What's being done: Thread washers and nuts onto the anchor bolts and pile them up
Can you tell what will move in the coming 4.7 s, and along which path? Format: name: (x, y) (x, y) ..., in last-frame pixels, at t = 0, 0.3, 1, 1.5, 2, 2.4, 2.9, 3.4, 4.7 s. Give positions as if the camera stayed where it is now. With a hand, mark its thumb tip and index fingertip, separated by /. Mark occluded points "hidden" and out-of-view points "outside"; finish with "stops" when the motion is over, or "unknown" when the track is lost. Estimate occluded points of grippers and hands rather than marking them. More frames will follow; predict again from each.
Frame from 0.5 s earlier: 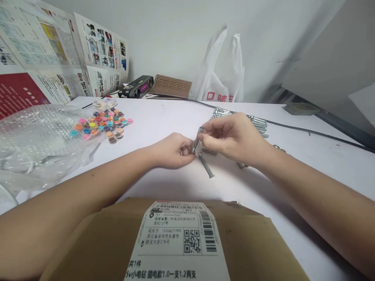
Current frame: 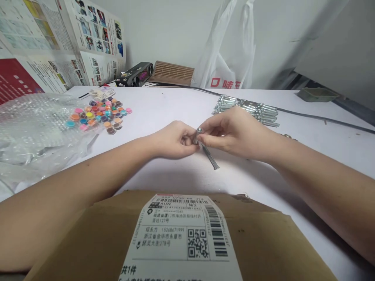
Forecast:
thin silver washer: (203, 143) (203, 143) (201, 143) (197, 134) (198, 132) (198, 133) (196, 136) stops
silver hex nut: (210, 136) (210, 136) (210, 136) (210, 136) (210, 136) (201, 127) (196, 133) (197, 133) (198, 136)
left hand: (197, 149)/(188, 150) (196, 151)/(196, 148) (199, 148)/(191, 146) (200, 150)/(193, 148) stops
right hand: (203, 137)/(204, 143) (210, 139)/(207, 140) (206, 143)/(204, 146) (197, 134)/(200, 136) (209, 133)/(210, 132) (205, 131)/(204, 132) (202, 140)/(193, 132) (210, 117)/(205, 130) (196, 146)/(197, 130)

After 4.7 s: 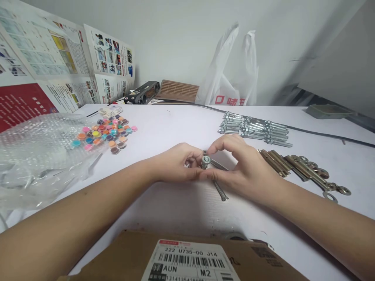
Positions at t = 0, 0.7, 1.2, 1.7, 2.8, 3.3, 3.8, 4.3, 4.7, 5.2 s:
silver anchor bolt: (204, 162) (204, 163) (217, 164) hidden hidden hidden hidden hidden hidden hidden
silver anchor bolt: (219, 188) (219, 188) (219, 188) (219, 188) (210, 179) (211, 160) (206, 155) (201, 153) (195, 147) (199, 148)
silver expansion sleeve: (204, 163) (204, 163) (220, 165) hidden hidden hidden hidden hidden hidden hidden
silver expansion sleeve: (219, 165) (219, 165) (219, 165) (219, 165) (222, 147) (218, 146) (211, 150) (204, 153) (197, 147) (201, 147)
left hand: (208, 175)/(200, 173) (208, 175)/(199, 173) (209, 173)/(203, 172) (205, 155)/(207, 153) (222, 185)/(200, 186) (214, 167)/(206, 176) (212, 162)/(210, 166) (212, 155)/(216, 153) (207, 147)/(205, 151) (211, 156)/(211, 155)
right hand: (204, 172)/(206, 153) (236, 156)/(224, 156) (208, 167)/(199, 156) (232, 137)/(224, 137) (223, 149)/(228, 157) (222, 141)/(224, 151) (214, 155)/(215, 158) (213, 167)/(211, 169) (206, 156)/(206, 155) (209, 150)/(205, 149)

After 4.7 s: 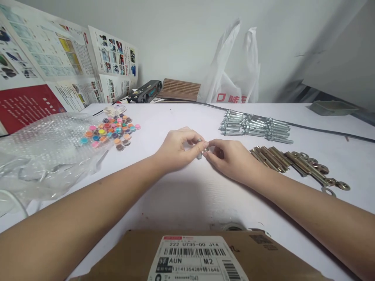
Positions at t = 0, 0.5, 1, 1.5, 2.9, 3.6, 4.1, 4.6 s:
silver anchor bolt: (195, 144) (199, 145) (204, 148) (204, 147) (205, 150) (210, 151) (209, 152) (206, 152)
silver expansion sleeve: (197, 144) (201, 144) (205, 147) (204, 148) (205, 150) (210, 150) stops
silver hex nut: (206, 149) (205, 143) (208, 146) (206, 145) (206, 147) (218, 147) (219, 144) (221, 142)
left hand: (207, 144)/(205, 149) (211, 153)/(211, 152) (211, 156)/(211, 143) (211, 156)/(209, 142) (207, 159)/(207, 145) (205, 157)/(211, 156) (203, 155)/(209, 154) (212, 156)/(217, 147)
right hand: (207, 153)/(207, 152) (208, 147)/(205, 147) (216, 138)/(215, 153) (214, 141)/(209, 143) (210, 150)/(201, 147) (222, 152)/(215, 145) (220, 154)/(227, 163) (219, 149)/(216, 141)

